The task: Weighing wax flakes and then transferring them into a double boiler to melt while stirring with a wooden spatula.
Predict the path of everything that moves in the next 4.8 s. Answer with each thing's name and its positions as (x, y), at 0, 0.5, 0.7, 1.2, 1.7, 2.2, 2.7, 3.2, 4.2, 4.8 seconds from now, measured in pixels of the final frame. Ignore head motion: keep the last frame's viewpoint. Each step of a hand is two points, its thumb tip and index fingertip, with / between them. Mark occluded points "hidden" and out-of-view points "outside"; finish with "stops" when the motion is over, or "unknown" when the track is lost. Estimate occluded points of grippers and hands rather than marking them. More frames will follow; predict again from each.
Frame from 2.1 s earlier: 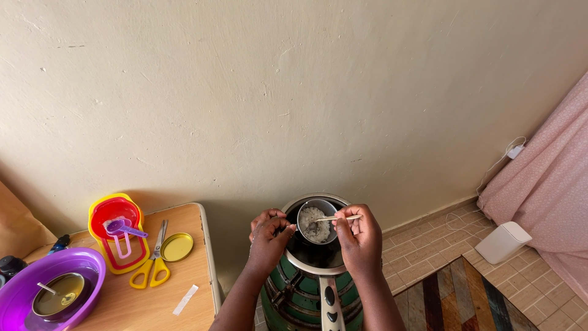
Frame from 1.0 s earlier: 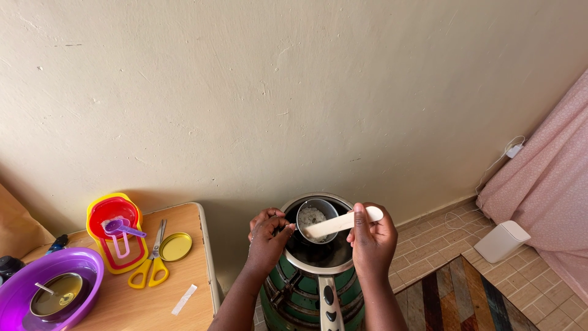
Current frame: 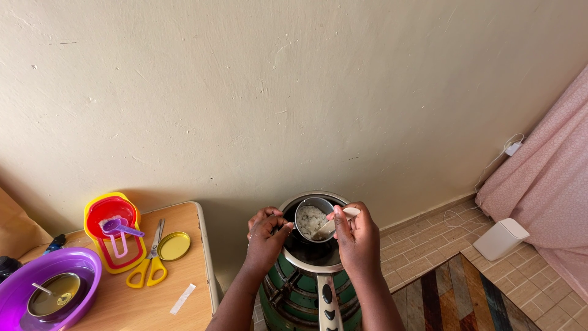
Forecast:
flat wooden spatula: (334, 222) (332, 220) (334, 216) (338, 215) (343, 215) (333, 222) (330, 219) (339, 226) (333, 219) (348, 217)
right hand: (335, 212)/(338, 215) (333, 214)/(338, 213) (335, 214)/(338, 212) (337, 214)/(340, 212) (363, 210)/(361, 205) (336, 214)/(336, 214) (327, 220)/(330, 216) (346, 215)/(344, 215) (330, 219)/(334, 217) (370, 212)/(369, 212)

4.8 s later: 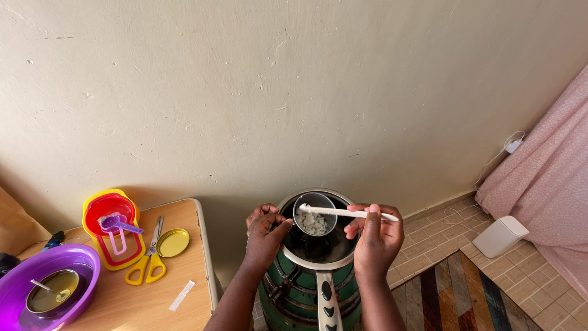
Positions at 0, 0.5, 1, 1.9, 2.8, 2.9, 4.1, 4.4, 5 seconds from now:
flat wooden spatula: (349, 213) (335, 223) (332, 217) (340, 227) (332, 216) (336, 214) (336, 218) (341, 217) (345, 223)
right hand: (371, 209)/(370, 209) (338, 214)/(339, 215) (333, 215)/(336, 214) (345, 217)/(345, 218) (331, 220)/(334, 214) (339, 219)/(340, 214) (335, 217)/(337, 215) (346, 217)/(348, 214) (358, 211)/(357, 212)

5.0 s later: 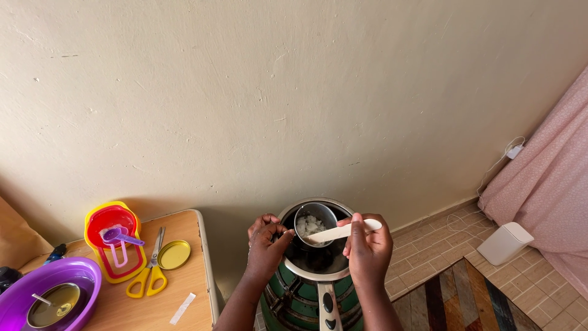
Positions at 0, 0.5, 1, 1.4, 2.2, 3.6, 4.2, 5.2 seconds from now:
flat wooden spatula: (344, 231) (332, 229) (335, 224) (340, 232) (332, 225) (334, 229) (330, 226) (335, 223)
right hand: (356, 219)/(355, 220) (334, 223)/(338, 223) (335, 224)/(338, 223) (342, 224)/(344, 224) (330, 225)/(334, 222) (336, 221)/(342, 222) (328, 223)/(333, 220) (346, 221)/(348, 217)

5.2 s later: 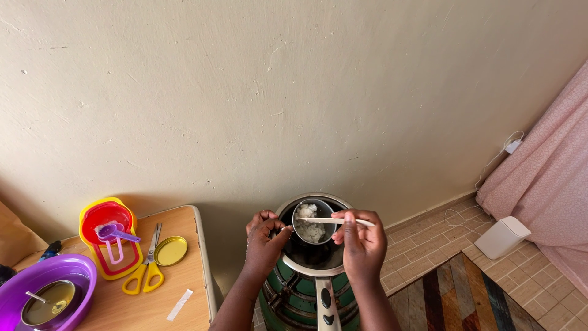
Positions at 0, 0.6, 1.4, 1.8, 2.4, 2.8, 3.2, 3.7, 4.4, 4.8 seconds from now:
right hand: (346, 219)/(349, 215) (343, 217)/(347, 217) (330, 219)/(337, 216) (329, 220)/(336, 217) (335, 222)/(341, 218) (355, 218)/(360, 216) (350, 214)/(348, 213) (338, 217)/(341, 220) (339, 218)/(344, 218) (349, 222)/(352, 221)

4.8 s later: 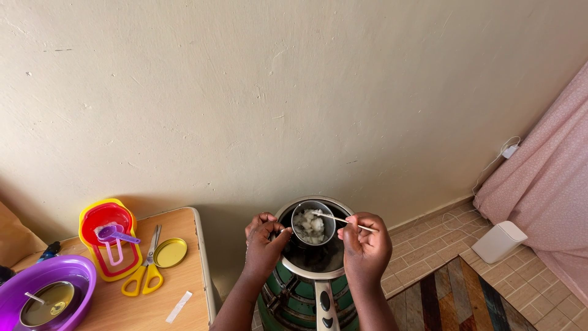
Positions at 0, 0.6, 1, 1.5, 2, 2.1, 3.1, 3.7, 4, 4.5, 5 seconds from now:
flat wooden spatula: (345, 222) (337, 230) (335, 226) (337, 220) (341, 217) (338, 220) (333, 221) (334, 219) (342, 218) (333, 224) (330, 226)
right hand: (348, 222)/(352, 222) (346, 219)/(345, 217) (337, 220)/(340, 220) (336, 219)/(339, 219) (352, 217)/(354, 214) (350, 217)/(352, 213) (328, 223)/(333, 218) (338, 222)/(342, 218) (349, 219)/(352, 216) (344, 217)/(343, 211) (331, 223)/(335, 221)

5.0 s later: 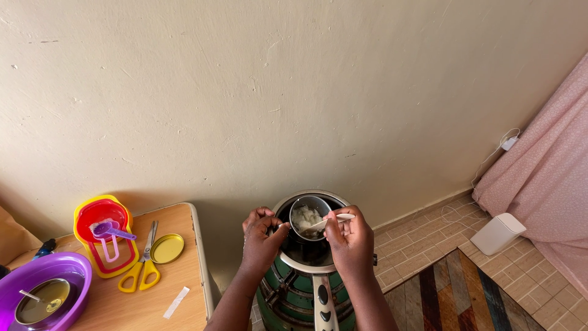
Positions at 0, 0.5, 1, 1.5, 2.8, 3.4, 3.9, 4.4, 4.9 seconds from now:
right hand: (328, 219)/(332, 217) (325, 218)/(331, 214) (323, 221)/(329, 216) (341, 215)/(342, 208) (330, 220)/(325, 212) (338, 217)/(334, 210) (327, 222)/(324, 215) (329, 221)/(325, 214) (340, 220)/(337, 209)

